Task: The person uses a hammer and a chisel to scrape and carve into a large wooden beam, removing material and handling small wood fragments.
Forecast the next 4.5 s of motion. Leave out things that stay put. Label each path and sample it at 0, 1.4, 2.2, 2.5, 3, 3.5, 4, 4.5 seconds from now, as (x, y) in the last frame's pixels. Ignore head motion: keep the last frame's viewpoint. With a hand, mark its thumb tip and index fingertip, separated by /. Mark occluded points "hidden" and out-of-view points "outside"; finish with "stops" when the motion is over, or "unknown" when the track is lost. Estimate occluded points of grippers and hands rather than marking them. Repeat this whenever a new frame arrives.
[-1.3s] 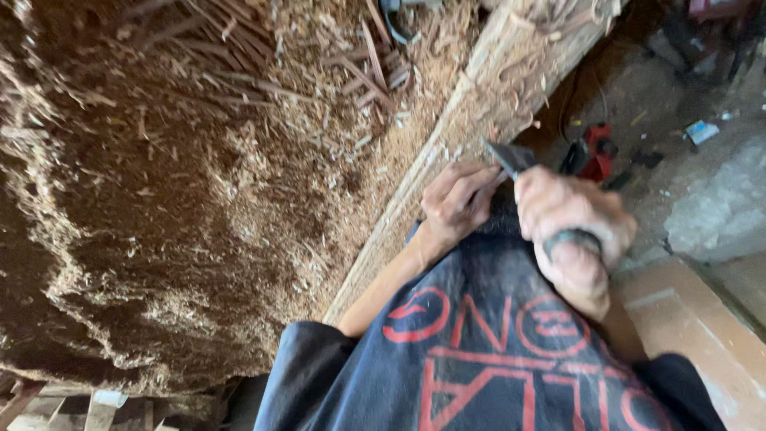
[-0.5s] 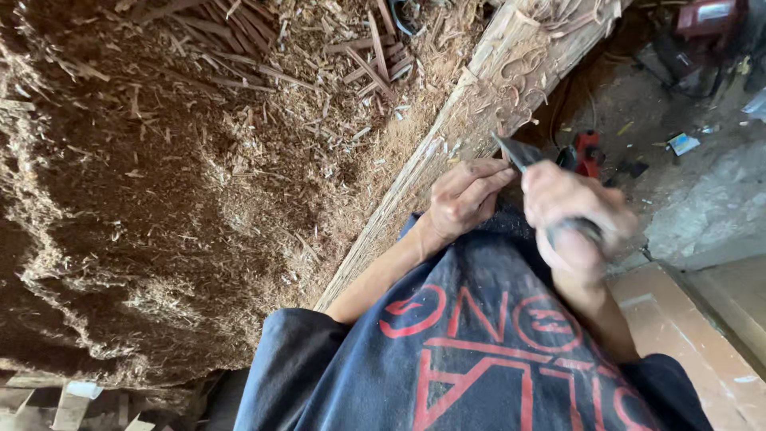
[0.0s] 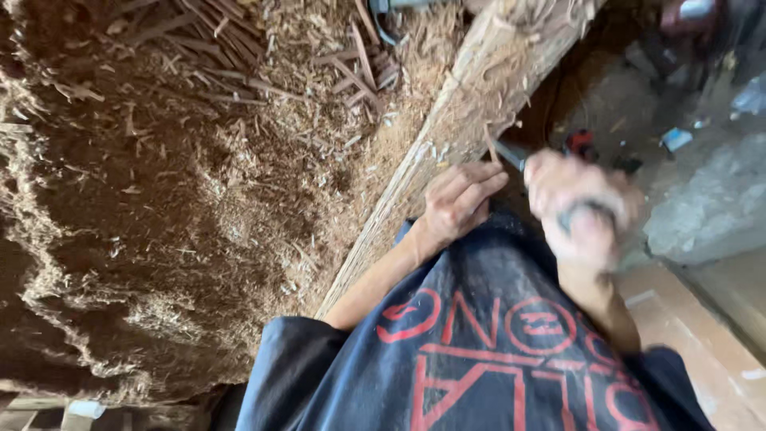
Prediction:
steel chisel with gray handle: (545, 183) (541, 142) (575, 151) (582, 159) (620, 177) (571, 161) (577, 174) (598, 146)
thin reddish wooden peg: (356, 79) (358, 63) (500, 107) (518, 130) (519, 133) (517, 129) (512, 132) (513, 135)
left hand: (486, 185)/(503, 174) (374, 68)/(351, 59) (474, 115)/(464, 104) (508, 146)/(504, 142) (522, 154)/(519, 150) (521, 150)/(520, 150) (520, 151)/(518, 149) (521, 156)/(515, 155)
right hand: (579, 218)/(556, 210) (587, 138)/(558, 137) (605, 166)/(576, 158) (630, 169)/(597, 159) (707, 216)/(662, 208) (660, 217)/(608, 200) (652, 219)/(609, 208) (699, 150)/(636, 155)

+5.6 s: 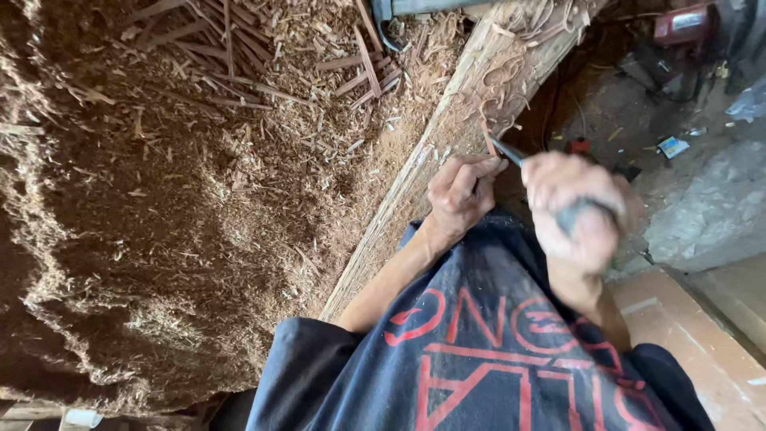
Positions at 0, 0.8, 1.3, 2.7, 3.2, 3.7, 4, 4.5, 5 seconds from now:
steel chisel with gray handle: (542, 183) (535, 174) (528, 184) (530, 163) (539, 160) (551, 154) (564, 213) (559, 206) (548, 214)
thin reddish wooden peg: (488, 140) (493, 153) (494, 146) (492, 148) (492, 146) (499, 156) (497, 149) (503, 143) (492, 157)
left hand: (491, 161)/(495, 157) (495, 162)/(492, 160) (490, 167)/(493, 162) (490, 180)/(503, 173) (490, 174)/(502, 166) (510, 186)/(503, 175) (499, 180)/(501, 174) (498, 174)/(506, 171) (493, 177)/(500, 174)
right hand: (595, 212)/(563, 200) (581, 192)/(549, 180) (560, 225)/(538, 212) (542, 184)/(538, 182) (584, 190)/(548, 182) (599, 165)/(566, 155) (613, 268)/(579, 252) (598, 263)/(561, 246) (590, 239)/(559, 233)

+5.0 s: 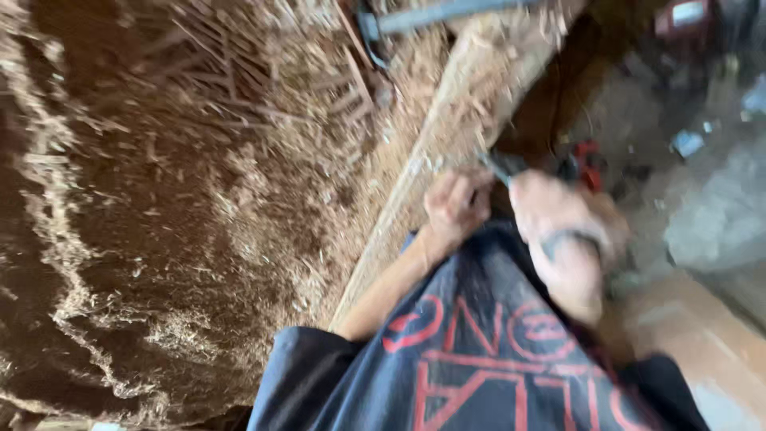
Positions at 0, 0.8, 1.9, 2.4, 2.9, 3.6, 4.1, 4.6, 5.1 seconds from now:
steel chisel with gray handle: (530, 201) (536, 185) (543, 183) (535, 179) (524, 160) (537, 178) (523, 162) (526, 157) (536, 176)
thin reddish wooden peg: (485, 148) (496, 156) (495, 151) (491, 140) (496, 148) (498, 145) (499, 138) (499, 138) (501, 150)
left hand: (487, 169)/(492, 165) (492, 169)/(504, 162) (488, 172)/(502, 163) (495, 169)/(506, 161) (493, 175)/(508, 164) (503, 174)/(507, 167) (499, 175)/(509, 169) stops
right hand: (570, 225)/(543, 220) (554, 188)/(542, 198) (586, 218)/(549, 204) (572, 214)/(550, 203) (553, 179)/(536, 176) (553, 211)/(537, 198) (535, 206)/(528, 201) (542, 198)/(529, 191) (555, 207)/(538, 194)

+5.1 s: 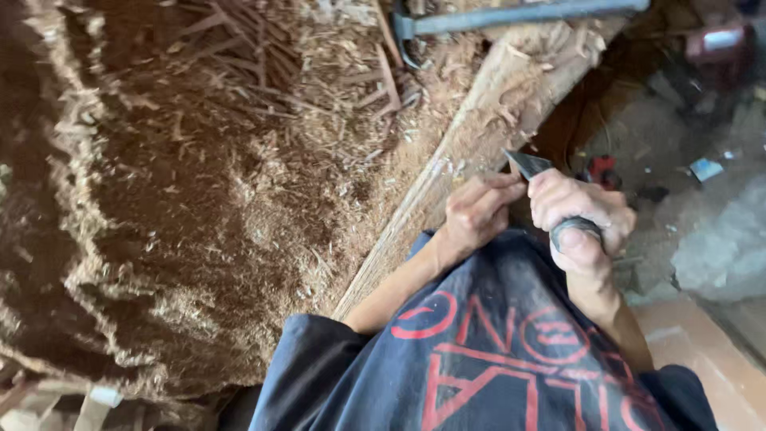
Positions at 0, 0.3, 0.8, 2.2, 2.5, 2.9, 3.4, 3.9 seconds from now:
steel chisel with gray handle: (548, 194) (535, 163) (531, 139) (605, 168) (601, 196) (613, 197) (594, 176) (601, 170)
thin reddish wooden peg: (515, 168) (495, 155) (280, 41) stops
thin reddish wooden peg: (388, 77) (388, 77) (381, 51) (509, 155) (530, 156) (526, 149) (521, 143) (521, 142)
left hand: (504, 192)/(520, 181) (499, 179)/(502, 170) (394, 71)/(383, 66) (515, 149)/(512, 147) (528, 172)/(534, 165) (523, 176)/(536, 165) (513, 185)/(528, 166) (511, 181)/(527, 165)
right hand: (565, 223)/(548, 212) (563, 191)/(545, 181) (572, 133)/(547, 133) (660, 176)/(628, 167) (663, 222)/(627, 213) (688, 241)/(647, 222) (719, 216)/(645, 201) (690, 188)/(625, 187)

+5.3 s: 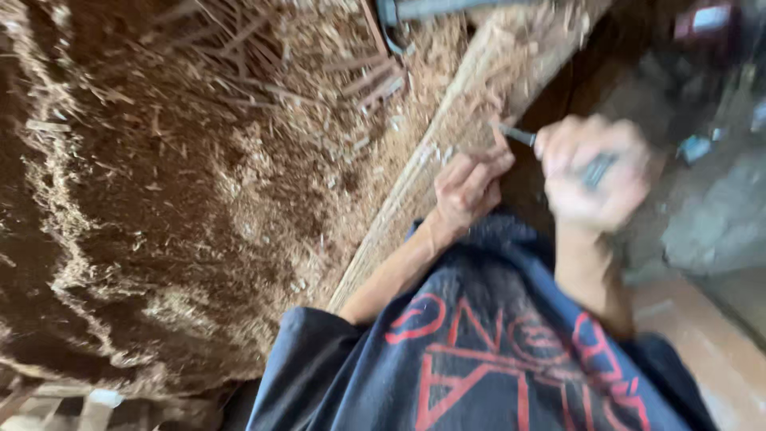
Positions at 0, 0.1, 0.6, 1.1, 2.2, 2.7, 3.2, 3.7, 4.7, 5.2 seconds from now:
steel chisel with gray handle: (559, 150) (580, 144) (544, 157) (626, 166) (558, 141) (564, 135) (550, 188) (555, 196) (568, 175) (566, 192)
left hand: (488, 172)/(505, 157) (489, 178)/(506, 166) (496, 166)/(511, 157) (491, 178)/(507, 165) (498, 166)/(510, 160) (509, 171)/(505, 162) (489, 169)/(494, 160) (499, 185)/(512, 165) (501, 187)/(516, 170) (488, 184)/(502, 171)
right hand: (630, 158)/(578, 160) (680, 127)/(616, 141) (589, 177)/(558, 168) (746, 232)/(674, 213) (642, 153)/(593, 149) (651, 126)/(599, 130) (617, 241)/(571, 222) (604, 233)/(573, 217) (625, 205)/(588, 197) (631, 242)/(589, 223)

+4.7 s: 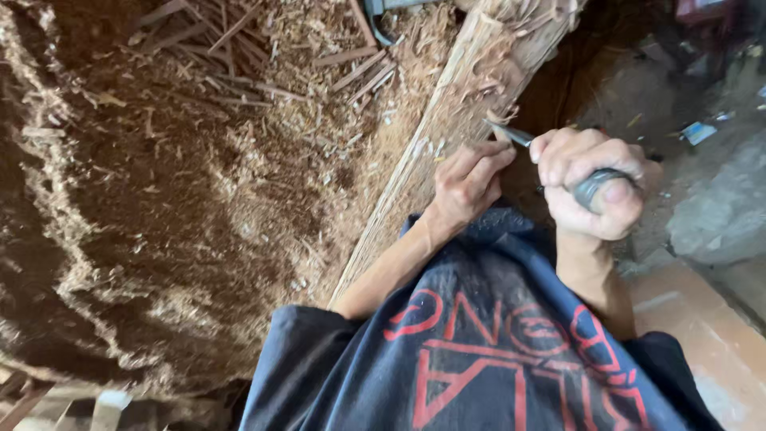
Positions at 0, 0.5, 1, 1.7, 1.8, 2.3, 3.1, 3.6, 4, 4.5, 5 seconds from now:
steel chisel with gray handle: (559, 163) (557, 179) (539, 183) (518, 143) (520, 139) (529, 183) (517, 172) (526, 143) (548, 167) (543, 164) (545, 193)
thin reddish wooden peg: (499, 132) (494, 138) (488, 131) (483, 132) (482, 137) (483, 131) (488, 140) (489, 134) stops
left hand: (494, 178)/(509, 160) (480, 175)/(493, 161) (488, 171)/(501, 151) (478, 167)/(489, 158) (477, 166)/(486, 157) (477, 169)/(492, 155) (492, 168)/(496, 161) (500, 171)/(498, 158) (506, 165)/(497, 159) (502, 160)/(496, 156) (484, 169)/(496, 156)
right hand: (617, 192)/(580, 185) (622, 229)/(581, 211) (594, 232)/(563, 216) (547, 168)/(521, 164) (551, 161)/(529, 157) (566, 204)/(538, 196) (544, 202)/(524, 195) (552, 173)/(534, 164) (593, 193)/(568, 184) (588, 181)/(563, 176) (618, 247)/(579, 224)

